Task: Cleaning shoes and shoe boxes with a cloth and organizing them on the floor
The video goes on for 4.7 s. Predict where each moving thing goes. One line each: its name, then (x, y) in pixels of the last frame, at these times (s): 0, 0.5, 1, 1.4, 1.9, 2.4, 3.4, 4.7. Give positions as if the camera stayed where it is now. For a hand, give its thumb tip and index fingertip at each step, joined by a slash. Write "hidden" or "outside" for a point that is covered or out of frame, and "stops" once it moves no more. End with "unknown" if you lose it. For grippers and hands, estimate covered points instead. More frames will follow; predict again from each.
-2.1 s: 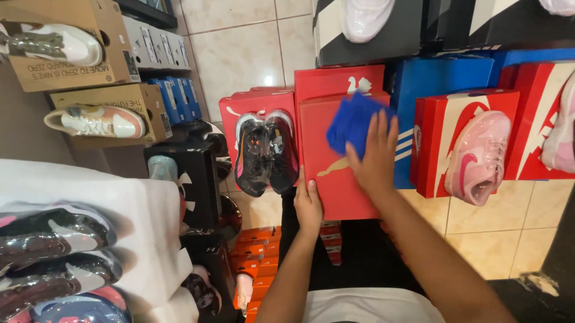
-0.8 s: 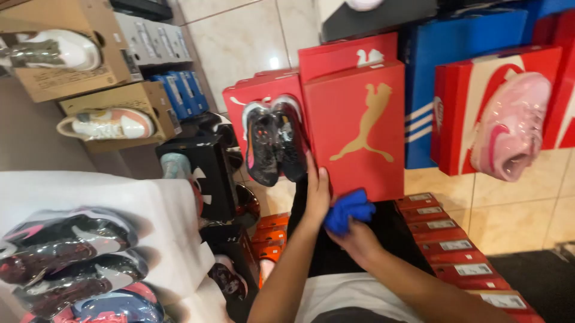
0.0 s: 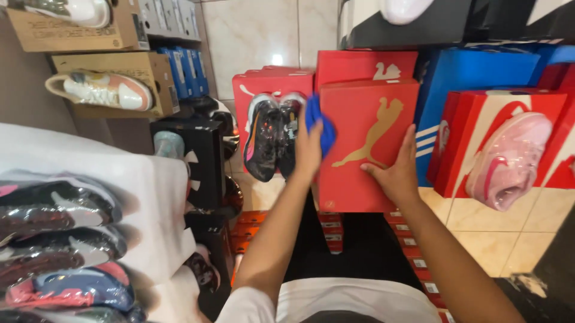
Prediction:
blue cloth: (319, 124) (307, 186) (417, 123) (433, 104) (420, 100) (428, 131) (309, 240) outside
red Puma shoe box with gold logo: (367, 147) (364, 151) (374, 159) (380, 152) (384, 143) (393, 135) (372, 187) outside
left hand: (321, 121)/(307, 101) (310, 183)/(305, 164) (434, 162)/(432, 117) (447, 129)/(451, 87) (439, 124)/(442, 91) (437, 154)/(446, 128) (316, 222)/(311, 214) outside
right hand: (360, 170)/(413, 127) (361, 168)/(416, 125) (423, 229)/(431, 172) (444, 206)/(449, 171) (457, 190)/(455, 150) (461, 183)/(462, 142) (359, 257)/(383, 228) outside

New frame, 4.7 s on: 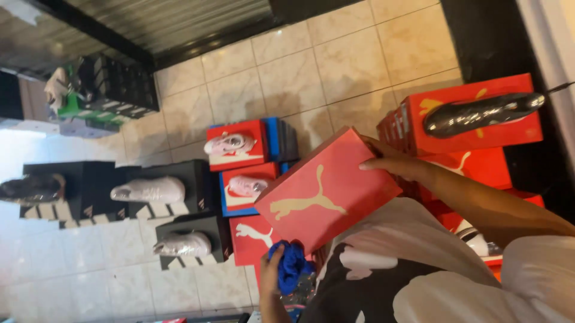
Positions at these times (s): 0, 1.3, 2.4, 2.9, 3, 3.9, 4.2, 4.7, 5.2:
blue cloth: (291, 264) (449, 102) (528, 121) (507, 98) (512, 85) (572, 57) (556, 60) outside outside
red Puma shoe box with gold logo: (325, 190) (519, 87) outside outside (571, 121) outside outside stops
single black shoe in plastic wrap: (482, 113) outside (566, 178) (555, 196) stops
left hand: (280, 248)/(287, 248) (490, 67)/(478, 77) outside/(548, 87) (567, 77)/(544, 70) outside/(559, 64) outside outside outside outside
right hand: (367, 167)/(353, 140) outside (567, 172)/outside outside outside outside outside outside outside

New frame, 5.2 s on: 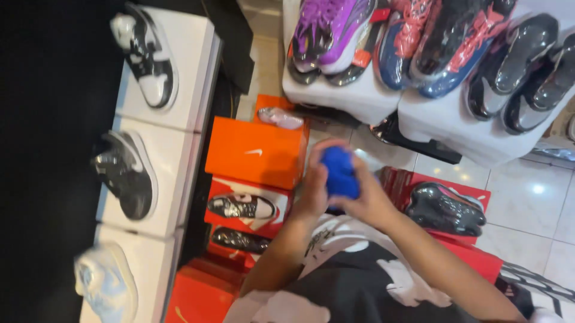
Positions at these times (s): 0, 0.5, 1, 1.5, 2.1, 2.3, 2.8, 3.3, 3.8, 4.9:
blue cloth: (339, 174) (374, 56) (349, 52) (415, 124) outside outside outside outside hidden (497, 184)
pair of purple sneakers: (331, 32) (331, 32) (319, 32) (363, 91) (545, 190) (502, 232) (550, 198) (534, 171) (532, 170) (502, 113)
left hand: (319, 161)/(336, 142) (300, 29)/(289, 36) (301, 38)/(296, 34) (320, 72)/(342, 70) (478, 203)/(491, 195) (503, 227)/(516, 211) (564, 170)/outside (563, 116)/(573, 140) (557, 98)/(566, 123) (572, 93)/outside
right hand: (333, 199)/(343, 149) (380, 43)/(393, 33) (341, 39)/(356, 32) (404, 115)/(423, 106) (512, 280)/(555, 238) outside outside outside (562, 239)/(546, 207) (466, 181)/(486, 178)

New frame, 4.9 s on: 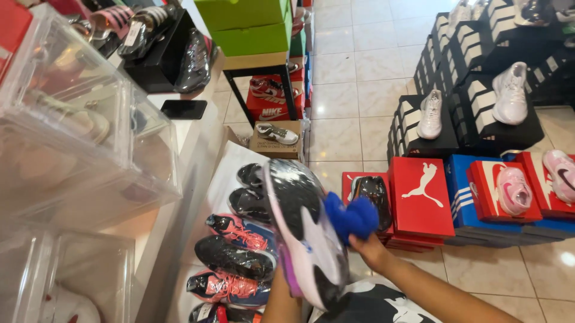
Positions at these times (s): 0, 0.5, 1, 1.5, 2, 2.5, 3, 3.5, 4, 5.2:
blue cloth: (352, 217) (413, 204) (477, 275) outside outside outside outside outside outside (524, 216)
pair of purple sneakers: (304, 233) (347, 201) (428, 242) outside outside outside outside outside outside hidden
left hand: (299, 216)/(300, 186) (308, 206)/(296, 180) (370, 233)/(377, 223) outside/(491, 316) outside outside outside outside outside (515, 189)/(503, 179)
right hand: (352, 240)/(347, 222) (401, 233)/(390, 217) (466, 285)/(455, 268) outside outside outside outside outside outside (543, 241)/(533, 227)

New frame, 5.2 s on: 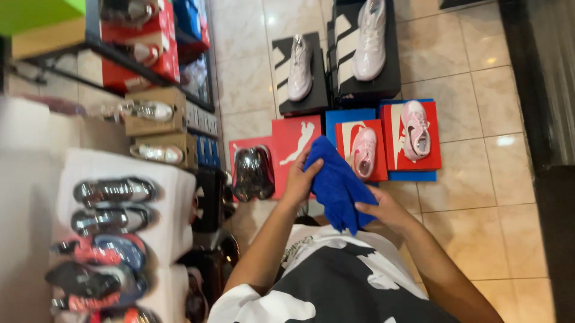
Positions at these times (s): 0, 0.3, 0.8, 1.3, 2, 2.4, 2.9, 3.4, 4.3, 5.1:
blue cloth: (338, 185) (349, 158) (321, 138) (323, 119) (314, 123) (301, 106) (296, 106) (299, 92) (311, 86) (295, 103)
left hand: (320, 161)/(315, 147) (317, 137)/(311, 132) (306, 130)/(306, 124) (301, 137)/(297, 136) (305, 138)/(293, 130) (304, 138)/(293, 131) (303, 136)/(292, 130) (303, 137)/(293, 132) (302, 137)/(293, 133) (293, 130)/(289, 129)
right hand: (356, 208)/(353, 189) (369, 161)/(358, 147) (332, 130)/(332, 119) (319, 126)/(328, 113) (306, 132)/(306, 120) (294, 114)/(292, 102) (287, 115)/(283, 103) (290, 85)/(294, 88) (307, 81)/(313, 84) (289, 111)/(286, 98)

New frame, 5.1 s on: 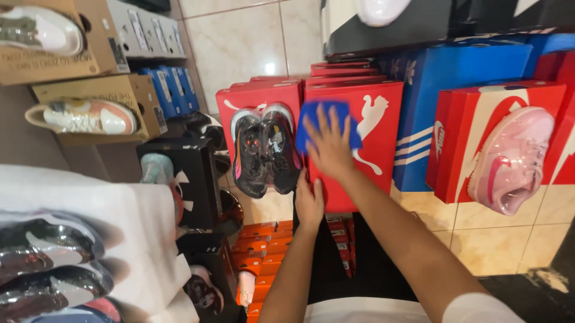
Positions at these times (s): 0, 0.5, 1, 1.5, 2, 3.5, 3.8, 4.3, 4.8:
blue cloth: (327, 126) (361, 171) (374, 105) (364, 177) (375, 90) (291, 172) (293, 171) (311, 248) outside
pair of black sneakers with pink and orange accents: (265, 150) (265, 150) (265, 150) (265, 150) (265, 150) (265, 150) (278, 157) (278, 218) outside
left hand: (317, 180)/(307, 170) (342, 129)/(339, 110) (334, 129)/(332, 110) (333, 130)/(330, 110) (329, 133)/(326, 111) (240, 166)/(241, 161) (248, 167)/(249, 161) (229, 253)/(230, 242) outside
right hand: (312, 139)/(310, 114) (336, 182)/(352, 160) (351, 112)/(380, 84) (345, 184)/(353, 164) (368, 88)/(401, 67) (306, 171)/(311, 149) (286, 170)/(312, 140) (313, 259)/(326, 219) outside

